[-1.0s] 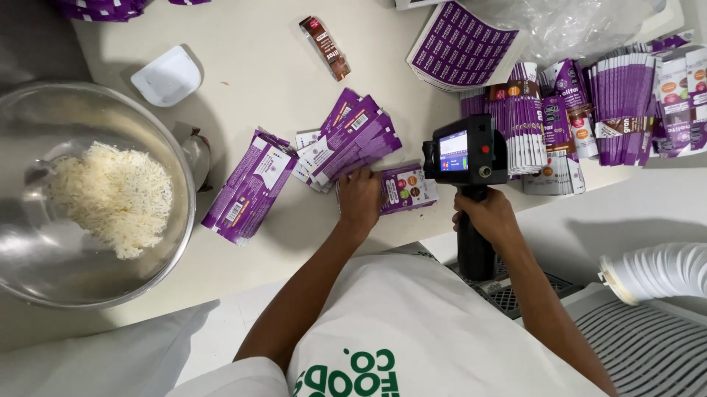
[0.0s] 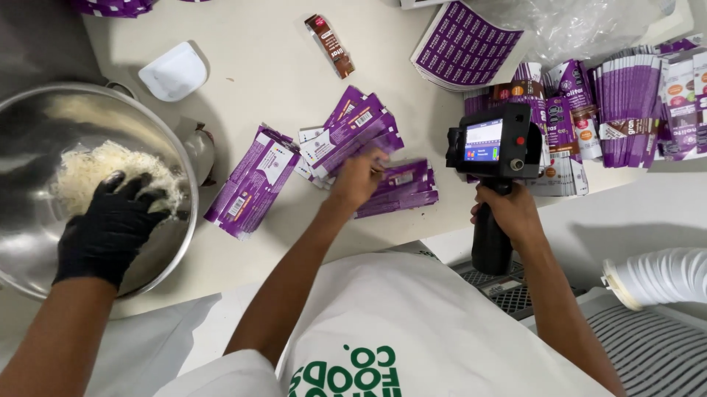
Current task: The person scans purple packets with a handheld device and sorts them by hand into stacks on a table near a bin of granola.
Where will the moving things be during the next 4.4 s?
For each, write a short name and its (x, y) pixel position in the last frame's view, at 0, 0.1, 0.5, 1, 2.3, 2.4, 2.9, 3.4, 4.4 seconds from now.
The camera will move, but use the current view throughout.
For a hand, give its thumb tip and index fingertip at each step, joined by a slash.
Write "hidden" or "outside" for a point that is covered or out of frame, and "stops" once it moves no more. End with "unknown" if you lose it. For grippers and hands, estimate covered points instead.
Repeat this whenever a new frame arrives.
black handheld scanner with screen: (495, 168) (496, 170) (436, 191) (469, 184) (465, 180) (483, 176) (482, 179) (488, 178) (453, 182)
purple packet: (387, 178) (392, 188) (385, 189) (394, 188) (383, 176) (362, 150) (352, 136) stops
left hand: (384, 175)/(389, 168) (394, 181)/(395, 165) (373, 194)/(370, 180) (372, 194)/(370, 182) (369, 179)/(362, 173) (346, 156)/(338, 150) (384, 184)/(384, 171) (387, 179)/(392, 169) (373, 186)/(370, 168)
right hand: (470, 195)/(473, 202) (470, 198)/(472, 204) (419, 218)/(430, 224) (447, 211)/(456, 215) (444, 206)/(452, 212) (457, 202)/(464, 208) (452, 208)/(464, 214) (457, 206)/(467, 212) (432, 208)/(440, 214)

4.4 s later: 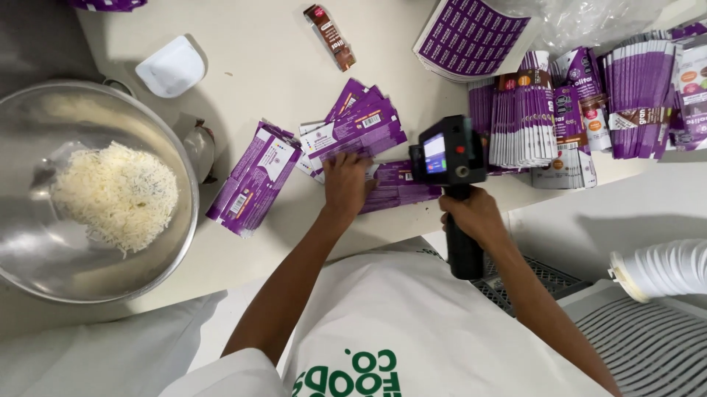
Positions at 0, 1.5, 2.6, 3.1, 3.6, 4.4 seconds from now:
black handheld scanner with screen: (456, 176) (453, 169) (436, 175) (423, 176) (438, 174) (476, 167)
purple packet: (391, 179) (350, 128) hidden hidden hidden hidden
purple packet: hidden hidden (383, 181) (378, 181) (361, 143) (367, 138)
left hand: (374, 181)/(372, 163) (355, 144)/(343, 136) (372, 184)/(368, 175) (374, 180)/(368, 167) (369, 167)/(363, 157) (350, 148)/(333, 120)
right hand: (436, 204)/(444, 210) (432, 196)/(440, 203) (422, 200)/(431, 204) (407, 200)/(416, 205) (421, 200)/(430, 207) (452, 195)/(460, 202)

